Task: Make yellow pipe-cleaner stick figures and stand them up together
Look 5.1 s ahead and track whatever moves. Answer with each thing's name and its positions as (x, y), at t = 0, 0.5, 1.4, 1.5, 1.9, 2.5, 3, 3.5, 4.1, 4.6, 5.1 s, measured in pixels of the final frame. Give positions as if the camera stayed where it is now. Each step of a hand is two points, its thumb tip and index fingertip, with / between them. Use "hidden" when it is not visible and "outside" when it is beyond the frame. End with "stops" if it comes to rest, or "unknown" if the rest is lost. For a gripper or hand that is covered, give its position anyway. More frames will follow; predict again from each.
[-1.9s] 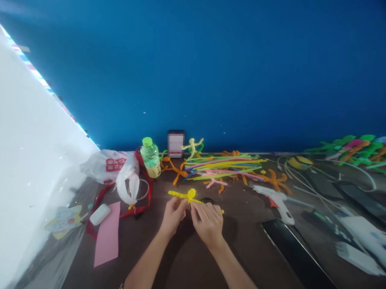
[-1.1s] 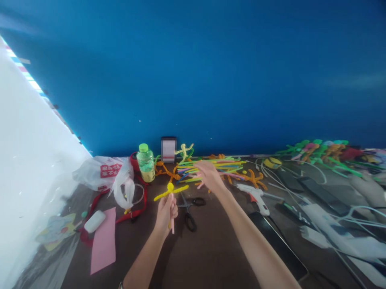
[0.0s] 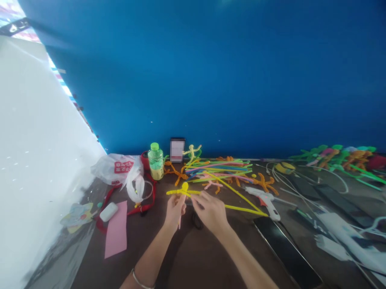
yellow pipe-cleaner stick figure with pink strands: (184, 194) (187, 197) (187, 198) (187, 198) (186, 199) (188, 205) (190, 207) (191, 203) (189, 198) stops
long yellow pipe cleaner: (230, 207) (220, 214) (223, 216) (223, 215) (222, 217) (222, 213) (224, 213) (228, 220) (216, 228) (216, 234) (207, 250)
left hand: (186, 195)/(184, 198) (184, 195)/(183, 200) (186, 196)/(188, 201) (186, 196)/(187, 202) (185, 196)/(183, 204) (188, 200)/(182, 206) (191, 202)/(185, 208) (191, 202)/(188, 205) (188, 198)/(188, 199) (185, 197)/(185, 199) (188, 198)/(185, 201)
right hand: (195, 196)/(192, 197) (193, 201)/(190, 200) (195, 202)/(190, 198) (195, 202)/(190, 199) (195, 202)/(192, 202) (196, 204)/(189, 194) (194, 207)/(189, 203) (194, 205)/(190, 200) (190, 200)/(187, 200) (190, 205)/(186, 202) (197, 207)/(190, 203)

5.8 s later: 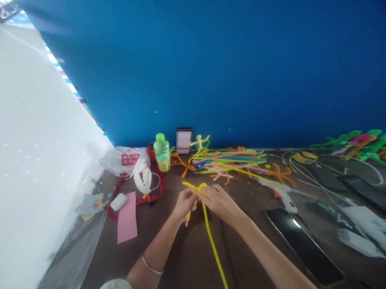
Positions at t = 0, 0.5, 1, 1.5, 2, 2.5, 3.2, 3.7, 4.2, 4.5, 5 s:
long yellow pipe cleaner: (212, 239) (208, 239) (200, 239) (240, 178) (215, 238) (216, 239) (246, 234) (238, 212) (236, 201) (226, 196) (246, 210)
left hand: (201, 193)/(198, 197) (202, 195)/(199, 197) (204, 198)/(201, 199) (199, 193)/(199, 195) (194, 188)/(192, 193) (191, 186)/(188, 193) (190, 185)/(190, 193) (192, 185)/(193, 193) (195, 191)/(193, 196) (196, 196)/(194, 200) (198, 191)/(199, 193)
right hand: (205, 196)/(194, 191) (204, 195)/(201, 195) (203, 194)/(200, 196) (205, 186)/(205, 189) (201, 201)/(196, 196) (203, 199)/(196, 192) (201, 195)/(199, 194) (203, 194)/(202, 192) (200, 194)/(201, 194) (201, 194)/(201, 194) (202, 190)/(203, 192)

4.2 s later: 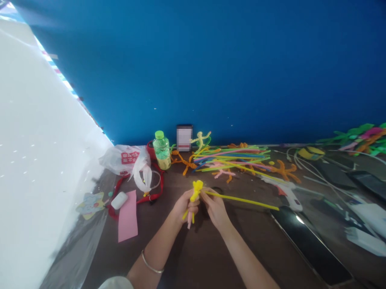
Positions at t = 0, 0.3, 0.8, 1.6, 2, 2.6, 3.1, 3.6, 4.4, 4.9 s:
long yellow pipe cleaner: (238, 199) (227, 194) (249, 209) (252, 222) (255, 222) (240, 187) (219, 186) (265, 221) (245, 219) (221, 192)
left hand: (195, 189)/(194, 195) (197, 194)/(195, 198) (199, 190)/(199, 191) (194, 186)/(195, 188) (194, 187)/(194, 194) (195, 189)/(196, 197) (196, 197)/(193, 201) (201, 193)/(199, 192) (194, 189)/(195, 190) (195, 198)/(194, 196)

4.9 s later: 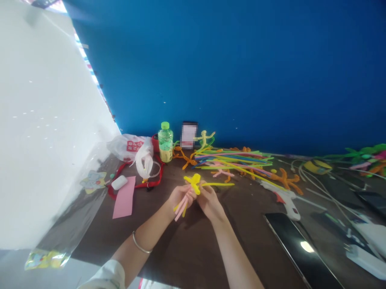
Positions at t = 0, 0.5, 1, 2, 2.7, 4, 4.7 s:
long yellow pipe cleaner: (217, 185) (241, 195) (241, 210) (232, 198) (226, 189) (226, 180) (227, 195)
left hand: (192, 188)/(190, 186) (196, 185)/(196, 183) (195, 183)/(196, 184) (193, 180)/(192, 184) (195, 183)/(197, 183) (195, 181)/(196, 180) (190, 178)/(189, 182)
right hand: (199, 186)/(198, 185) (206, 182)/(207, 179) (204, 184)/(212, 179) (201, 184)/(206, 182) (196, 185)/(196, 182) (204, 182)/(205, 179) (201, 184)/(204, 183)

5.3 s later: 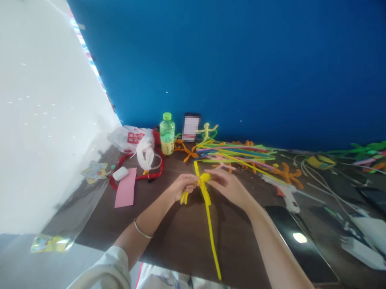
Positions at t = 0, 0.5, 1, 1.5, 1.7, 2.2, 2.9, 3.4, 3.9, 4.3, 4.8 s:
long yellow pipe cleaner: (210, 229) (212, 235) (219, 227) (221, 229) (219, 226) (225, 222) (224, 225) (214, 216) (216, 219) (217, 222) (217, 217)
left hand: (199, 179)/(199, 182) (201, 181)/(201, 184) (201, 177)/(201, 179) (201, 178)/(201, 179) (200, 177)/(200, 177) (199, 178)/(199, 178) (200, 181)/(201, 184) (208, 185)/(208, 185) (205, 180)/(202, 182) stops
right hand: (209, 181)/(206, 174) (206, 182)/(206, 176) (205, 184)/(203, 180) (205, 185)/(199, 179) (207, 184)/(202, 178) (207, 187)/(204, 182) (207, 187)/(200, 184) (211, 182)/(208, 180) unknown

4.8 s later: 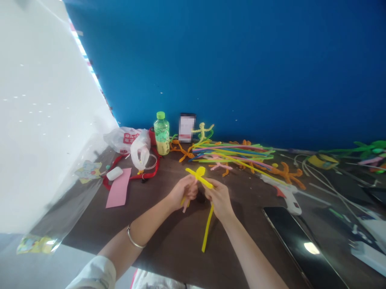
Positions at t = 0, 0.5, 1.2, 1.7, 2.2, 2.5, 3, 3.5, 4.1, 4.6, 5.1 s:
long yellow pipe cleaner: (210, 217) (210, 215) (213, 213) (213, 214) (211, 223) (215, 231) (204, 213) (204, 218) (211, 223) (208, 225) (207, 220)
left hand: (196, 178)/(193, 183) (196, 178)/(191, 184) (198, 180)/(194, 186) (198, 179)/(192, 186) (196, 182)/(192, 187) (197, 187)/(189, 192) (200, 182)/(201, 184) (197, 179)/(200, 181) (194, 181)/(194, 180) (197, 184)/(196, 184) (201, 181)/(199, 178)
right hand: (202, 183)/(200, 179) (201, 182)/(200, 179) (204, 182)/(203, 181) (204, 183)/(202, 180) (201, 184)/(200, 185) (200, 185)/(199, 189) (204, 181)/(201, 180) (203, 183)/(200, 180) (201, 184)/(203, 183) (200, 184)/(195, 185) (203, 182)/(198, 182)

